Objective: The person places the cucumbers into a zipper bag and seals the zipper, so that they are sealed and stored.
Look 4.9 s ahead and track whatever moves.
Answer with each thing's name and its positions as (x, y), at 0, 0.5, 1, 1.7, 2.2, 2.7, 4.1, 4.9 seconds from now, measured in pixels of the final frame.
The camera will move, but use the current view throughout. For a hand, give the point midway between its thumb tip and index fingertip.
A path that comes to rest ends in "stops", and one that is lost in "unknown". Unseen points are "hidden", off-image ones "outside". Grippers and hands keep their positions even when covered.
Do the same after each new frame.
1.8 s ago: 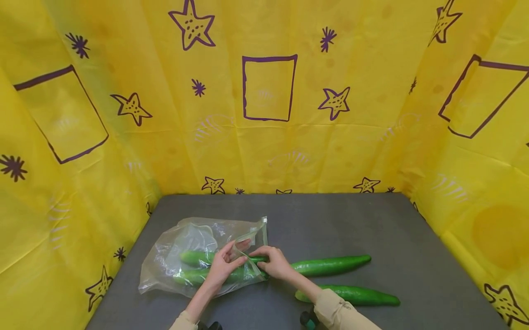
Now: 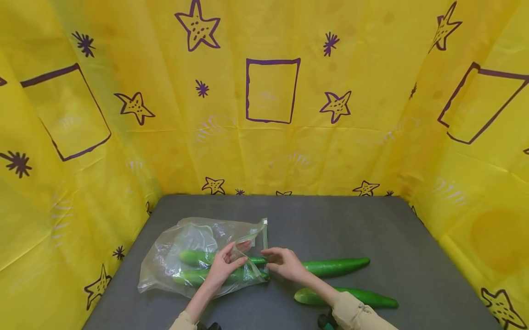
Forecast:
right hand: (260, 262) (269, 262) (285, 261) (302, 262) (313, 266) (331, 259) (364, 248) (358, 259)

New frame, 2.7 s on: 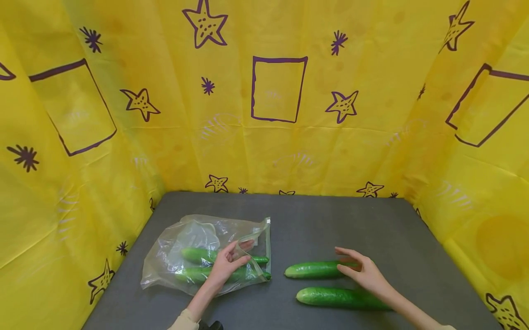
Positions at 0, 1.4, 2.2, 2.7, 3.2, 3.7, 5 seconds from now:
right hand: (334, 260) (367, 249) (361, 261) (356, 268) stops

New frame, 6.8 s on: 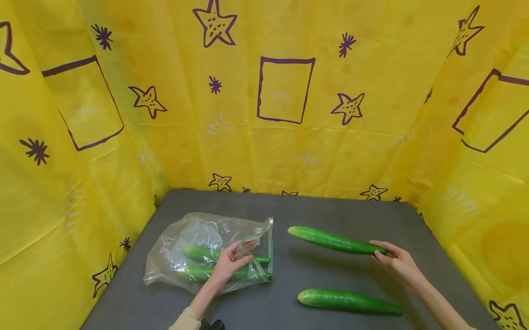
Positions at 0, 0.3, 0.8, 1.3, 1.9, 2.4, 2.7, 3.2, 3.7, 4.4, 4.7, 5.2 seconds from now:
green cucumber: (336, 242) (334, 240) (328, 244) (320, 246) (310, 249) (302, 253) (295, 254) (290, 254) (279, 251) (266, 250) (262, 249) (248, 247)
right hand: (369, 250) (367, 249) (361, 251) (353, 251) (341, 252) (333, 253) (326, 254) (319, 254) (308, 253) (293, 253) (287, 252) (270, 252)

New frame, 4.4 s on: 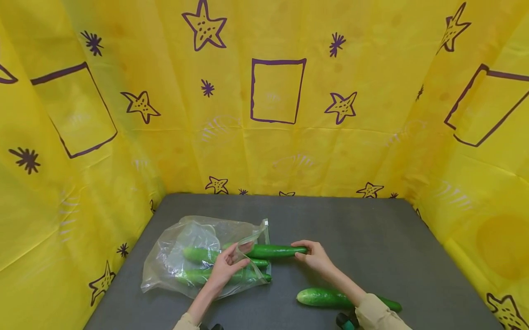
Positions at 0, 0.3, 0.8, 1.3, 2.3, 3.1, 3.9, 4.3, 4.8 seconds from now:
green cucumber: (264, 251) (259, 250) (245, 248) (236, 247) (232, 246) stops
right hand: (290, 253) (285, 252) (268, 253) (260, 254) (257, 257) (258, 255) (273, 255) (291, 259) (316, 265)

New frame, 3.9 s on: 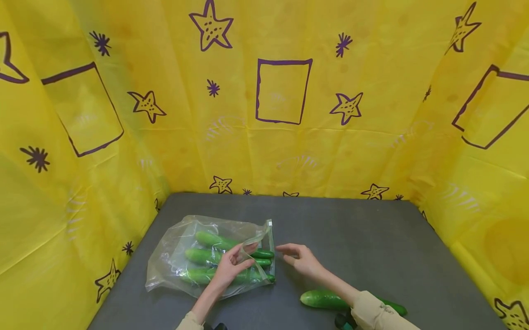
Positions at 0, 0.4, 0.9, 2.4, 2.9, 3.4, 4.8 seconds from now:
right hand: (277, 255) (295, 260) (320, 266) (387, 313) (386, 308) (381, 291) (378, 290)

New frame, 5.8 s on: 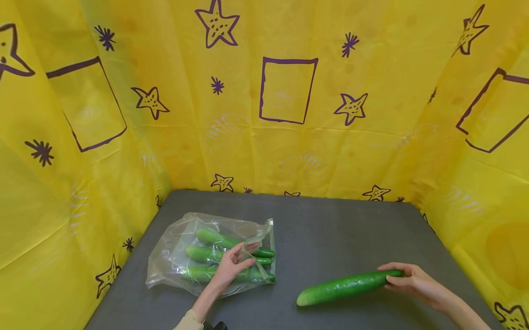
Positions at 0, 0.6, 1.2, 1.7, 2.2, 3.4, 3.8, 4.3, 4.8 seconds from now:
green cucumber: (350, 286) (346, 267) (334, 256) (321, 253) (309, 249) (283, 244) (271, 242) (259, 239) (250, 235)
right hand: (384, 278) (381, 265) (368, 259) (351, 256) (335, 254) (307, 248) (295, 247) (282, 244) (270, 240)

